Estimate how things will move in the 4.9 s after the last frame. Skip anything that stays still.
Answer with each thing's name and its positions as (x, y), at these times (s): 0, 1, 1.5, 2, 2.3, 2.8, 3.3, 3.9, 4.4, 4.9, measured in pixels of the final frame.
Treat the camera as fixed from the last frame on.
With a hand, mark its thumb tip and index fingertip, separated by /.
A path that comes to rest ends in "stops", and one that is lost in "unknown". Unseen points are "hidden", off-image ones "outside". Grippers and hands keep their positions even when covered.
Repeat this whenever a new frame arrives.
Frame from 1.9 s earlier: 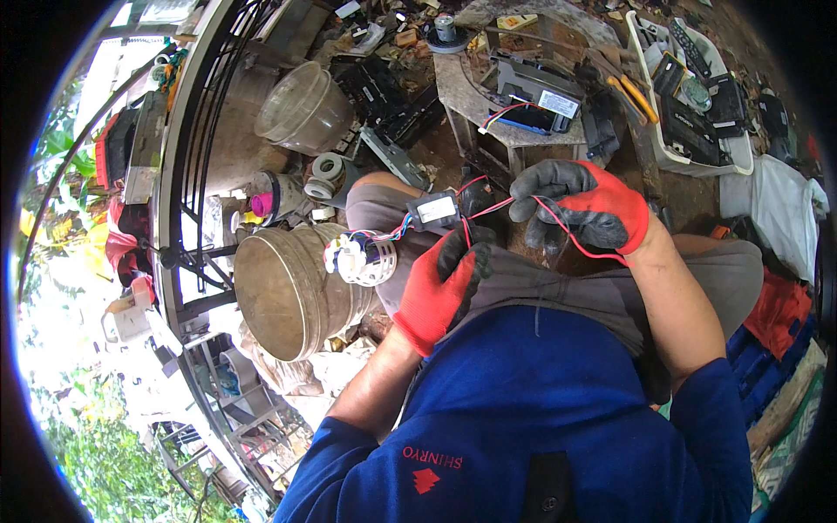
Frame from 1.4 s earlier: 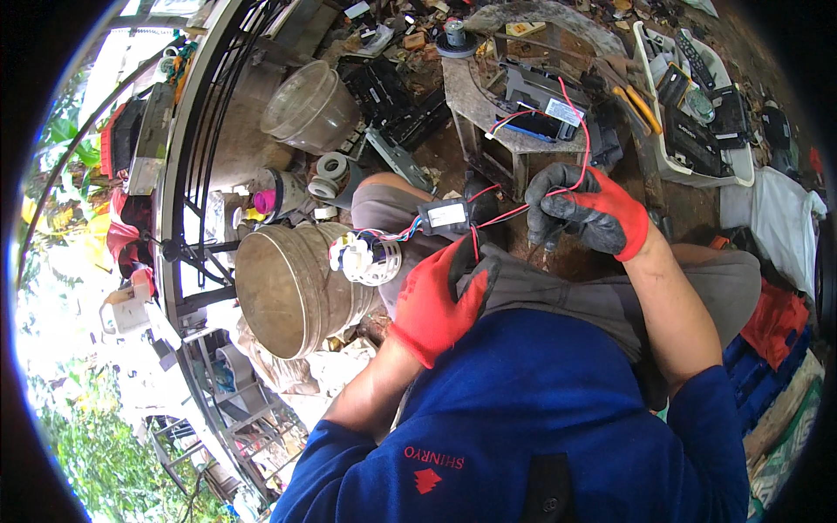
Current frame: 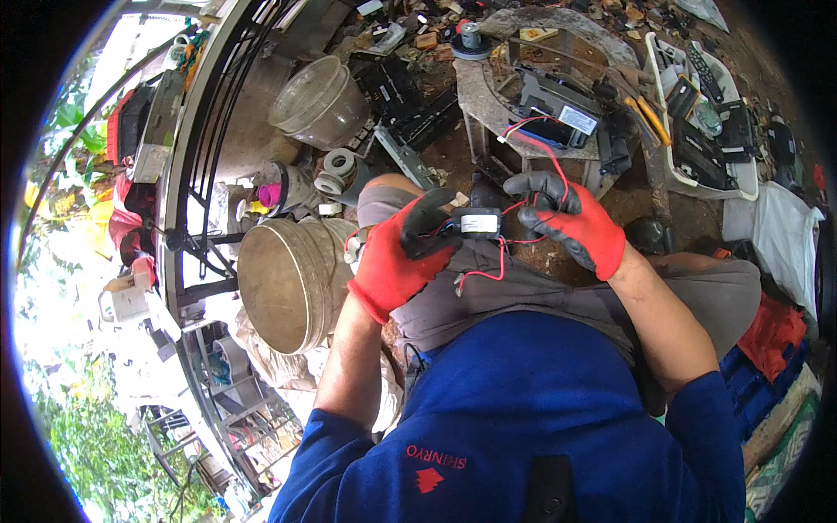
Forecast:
white motor with wires and black module: (362, 248) (381, 248) (382, 248) (351, 253) (347, 249) (353, 247) (351, 250) (345, 251) (396, 258) (376, 255)
left hand: (452, 246)/(446, 194) (407, 265)/(360, 195) (401, 244)/(404, 205) (434, 244)/(430, 218) (421, 237)/(418, 213) (416, 239)/(425, 214) (419, 242)/(421, 197) (418, 228)/(425, 216) (391, 231)/(401, 219) (342, 241)/(336, 218)
right hand: (534, 214)/(517, 191) (520, 228)/(511, 212) (523, 223)/(511, 204) (524, 189)/(500, 185) (534, 175)/(511, 165) (491, 215)/(475, 199) (479, 220)/(461, 219) (490, 219)/(472, 221) (484, 225)/(468, 217) (485, 224)/(465, 215)

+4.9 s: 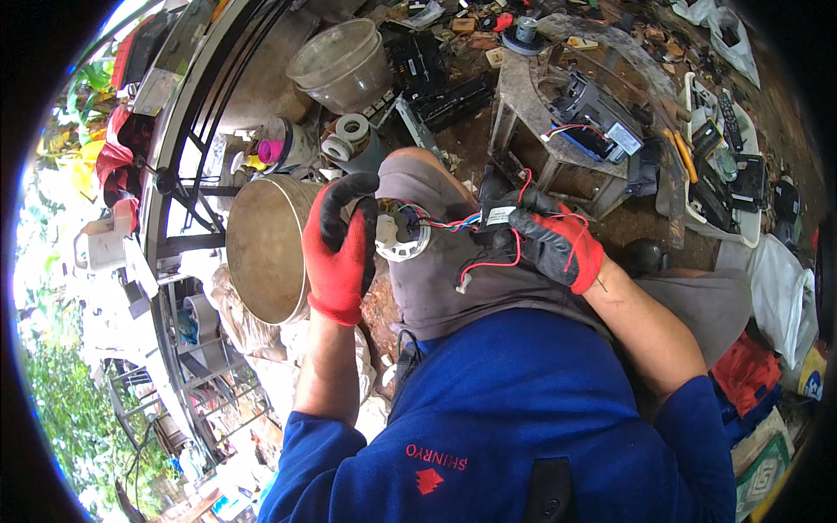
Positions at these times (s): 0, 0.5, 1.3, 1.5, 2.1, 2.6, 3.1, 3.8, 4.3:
left hand: (366, 209)/(364, 181) (412, 260)/(360, 185) (382, 229)/(371, 196) (359, 219)/(371, 198) (359, 212)/(375, 194) (433, 262)/(369, 203) (418, 247)/(372, 191) (413, 239)/(372, 190) (403, 235)/(376, 188)
right hand: (517, 218)/(496, 205) (519, 215)/(498, 207) (527, 208)/(506, 200) (527, 215)/(507, 198) (523, 205)/(502, 206) (525, 200)/(508, 196) (528, 201)/(508, 195) (533, 198)/(515, 193) (535, 197)/(515, 192)

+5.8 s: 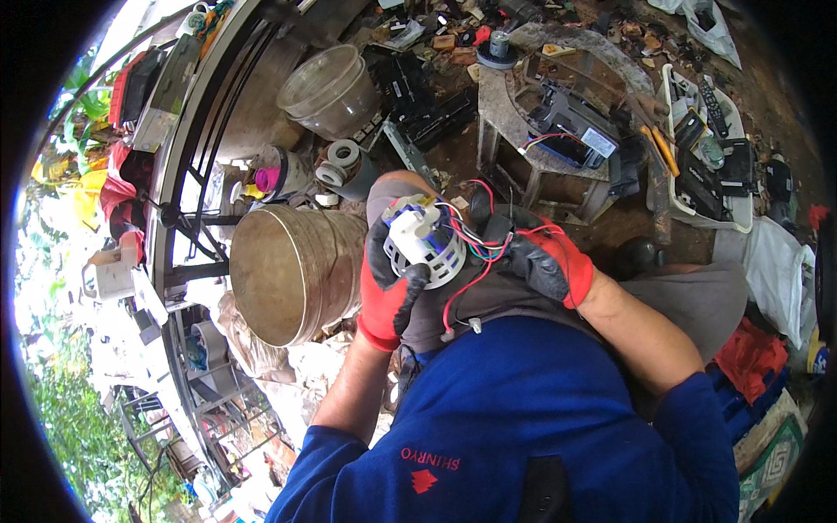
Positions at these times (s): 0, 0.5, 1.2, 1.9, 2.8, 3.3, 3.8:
white motor with wires and black module: (424, 239) (436, 236) (647, 301) (737, 438) outside hidden hidden
left hand: (428, 269)/(395, 210) (454, 269)/(406, 206) (616, 339)/(664, 246) (546, 244)/(546, 226) (610, 267)/(610, 245) (595, 259)/(592, 235) (583, 252)/(578, 227)
right hand: (510, 238)/(485, 221) (509, 218)/(486, 233) (630, 341)/(666, 296) (737, 457)/(748, 441) unknown

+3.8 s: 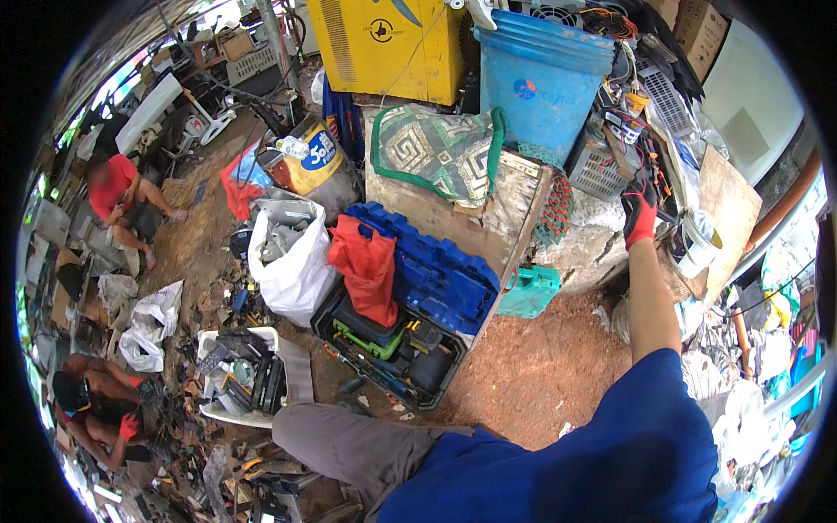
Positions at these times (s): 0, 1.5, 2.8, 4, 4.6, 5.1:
left hand: (356, 481)/(343, 482) outside outside outside outside outside
right hand: (636, 185)/(638, 174) (266, 511)/(240, 498) outside outside/(265, 514) (285, 520)/(268, 508) outside/(266, 512)

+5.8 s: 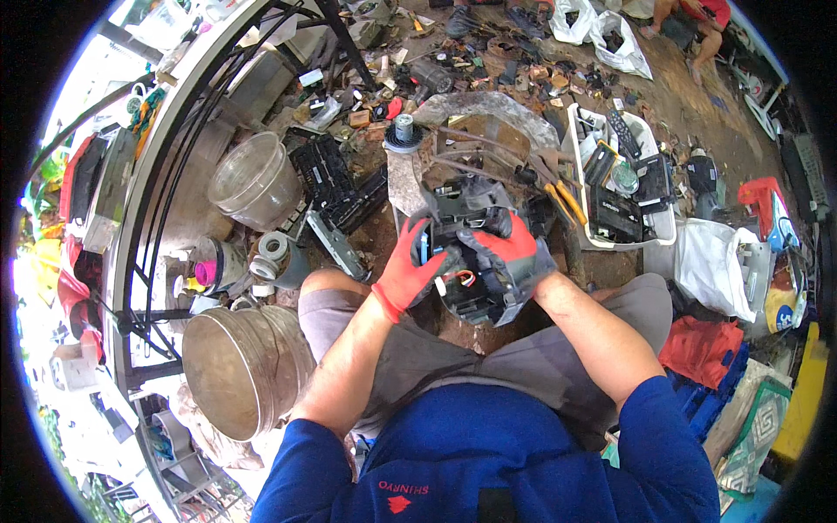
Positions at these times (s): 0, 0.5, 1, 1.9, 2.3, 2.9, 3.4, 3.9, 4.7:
black and grey plastic housing: (475, 248) (472, 257) (480, 255) (433, 194) (465, 201) (474, 171) (474, 171) (478, 169) (459, 209)
rusty claw hammer: (564, 222) (564, 222) (564, 222) (564, 222) (564, 222) (564, 222) (564, 222) (564, 222) (566, 201)
small blue plastic cover: hidden hidden hidden hidden hidden (424, 263) (458, 282) (484, 298) (484, 298)
left hand: (442, 251)/(425, 215) (447, 256)/(444, 213) (424, 253)/(420, 226) (402, 205)/(393, 194) (440, 238)/(426, 224) (398, 235)/(432, 231) (422, 247)/(403, 234) (455, 173)/(429, 147) (423, 201)/(416, 195)
right hand: (470, 237)/(464, 209) (482, 240)/(473, 222) (494, 206)/(482, 209) (489, 217)/(496, 184) (545, 220)/(571, 181) (481, 275)/(487, 227) (488, 324)/(490, 293) (517, 260)/(525, 235) (571, 235)/(591, 200)

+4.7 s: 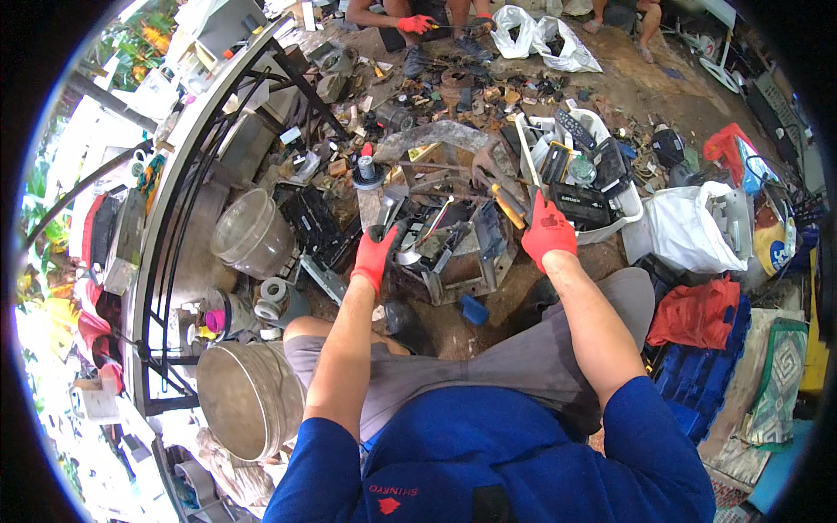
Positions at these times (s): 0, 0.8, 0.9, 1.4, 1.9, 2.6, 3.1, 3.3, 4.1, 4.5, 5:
black and grey plastic housing: (425, 230) (395, 214) (396, 215) (401, 230) (396, 227) (402, 233) (399, 233) (408, 240) (402, 235) (394, 240) (396, 246)
rusty claw hammer: (521, 203) (508, 200) (496, 220) (488, 242) (520, 223) (497, 253) (455, 265) (454, 257) (505, 231) (468, 220) (465, 246)
left hand: (393, 229)/(388, 225) (382, 225)/(375, 215) (372, 228)/(366, 220) (377, 247)/(377, 241) (378, 245)/(363, 239) (392, 256)/(369, 246) (385, 257)/(367, 250) (381, 254)/(370, 245) (383, 268)/(350, 238) (380, 274)/(343, 250) (381, 272)/(345, 251)
right hand: (530, 232)/(542, 195) (513, 284)/(513, 248) (508, 295)/(511, 258) (487, 305)/(500, 272) (515, 311)/(504, 284) (497, 309)/(507, 279) (484, 303)/(500, 285) (478, 293)/(490, 286) (494, 303)/(486, 268) (493, 273)/(485, 260) (484, 292)/(494, 264)

